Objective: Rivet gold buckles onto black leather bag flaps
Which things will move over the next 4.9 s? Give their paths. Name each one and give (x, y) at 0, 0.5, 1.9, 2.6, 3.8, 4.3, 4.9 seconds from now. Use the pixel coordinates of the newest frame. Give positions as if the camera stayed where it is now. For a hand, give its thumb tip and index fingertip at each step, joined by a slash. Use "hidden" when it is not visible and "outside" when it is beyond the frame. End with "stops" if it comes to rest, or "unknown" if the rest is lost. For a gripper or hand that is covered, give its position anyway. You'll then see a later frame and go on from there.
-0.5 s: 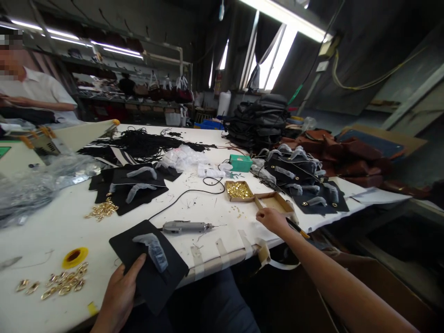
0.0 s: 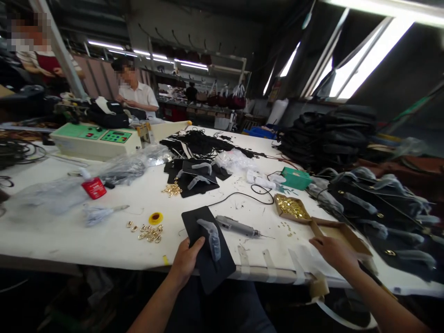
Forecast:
black leather bag flap with wrapped handle and beige backing: (208, 248) (205, 245) (131, 310) (124, 313) (170, 304) (173, 302) (175, 305)
small gold buckle: hidden hidden (153, 238) (153, 239) (176, 292) (184, 286) (184, 292)
left hand: (204, 236)/(205, 234) (199, 240)/(205, 240) (121, 306)/(130, 294) (113, 307)/(123, 296) (170, 321)/(172, 294) (174, 320)/(178, 291) (176, 322)/(178, 291)

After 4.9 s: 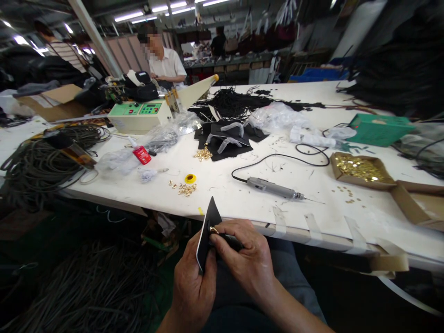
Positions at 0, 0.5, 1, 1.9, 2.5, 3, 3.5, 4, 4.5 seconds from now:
black leather bag flap with wrapped handle and beige backing: (207, 240) (231, 247) (249, 269) (249, 249) (251, 242) (252, 242) (248, 241) (249, 233) (248, 229)
left hand: (210, 252)/(210, 231) (237, 262)/(220, 224) (245, 229)/(234, 207) (253, 217)/(250, 211) (252, 207)/(250, 203) (248, 210)/(250, 208) (246, 209)/(244, 196) (250, 213)/(249, 209) (249, 214)/(245, 210)
right hand: (214, 236)/(213, 234) (227, 227)/(224, 231) (252, 223)/(248, 229) (254, 215)/(258, 222) (254, 205)/(258, 206) (256, 209)/(257, 209) (257, 210)/(259, 210) (256, 212)/(257, 209) (390, 221)/(384, 221)

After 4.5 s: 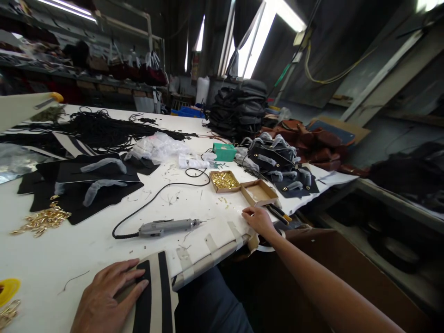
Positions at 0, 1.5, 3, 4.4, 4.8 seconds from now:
right hand: (242, 213)/(241, 213) (239, 208)/(238, 207) (237, 204)/(235, 204) (235, 205)/(236, 206) (236, 204)/(235, 203)

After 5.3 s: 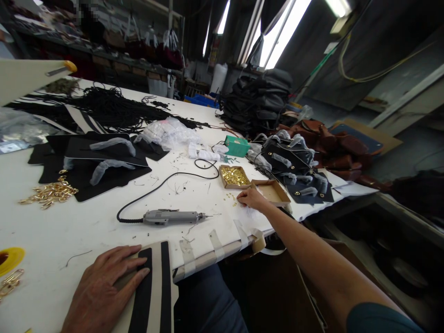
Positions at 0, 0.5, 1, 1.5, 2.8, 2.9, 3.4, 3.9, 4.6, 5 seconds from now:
right hand: (240, 201)/(238, 202) (244, 198)/(243, 201) (248, 205)/(245, 205) (253, 204)/(249, 200) (237, 203)/(237, 207) (238, 204)/(237, 207) (240, 202)/(235, 199) (237, 206)/(232, 201) (255, 200)/(251, 196) (255, 215)/(254, 213)

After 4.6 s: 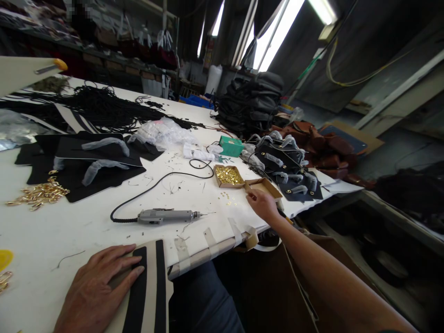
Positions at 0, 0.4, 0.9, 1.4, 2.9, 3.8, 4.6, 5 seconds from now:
right hand: (248, 198)/(245, 194) (249, 213)/(247, 211) (247, 207)/(246, 210) (229, 203)/(229, 206) (222, 195)/(219, 195) (220, 198)/(219, 200) (220, 200)/(219, 203) (220, 198)/(217, 198)

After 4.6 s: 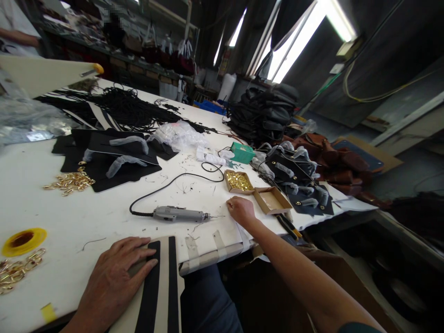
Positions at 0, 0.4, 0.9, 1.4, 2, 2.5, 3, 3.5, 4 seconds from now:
black leather bag flap with wrapped handle and beige backing: (155, 290) (156, 291) (156, 291) (149, 301) (147, 311) (148, 316) (148, 316) (148, 312) (150, 311)
small gold backing plate: hidden hidden hidden (222, 207) (223, 202) (151, 251) (149, 247) (148, 244) (148, 253)
right hand: (230, 204)/(229, 208) (230, 203)/(227, 203) (230, 203)/(228, 204) (225, 206)/(226, 207) (225, 202)/(227, 204) (156, 250)/(155, 256) (152, 251)/(151, 255) (150, 252)/(153, 252) (156, 243)/(157, 246)

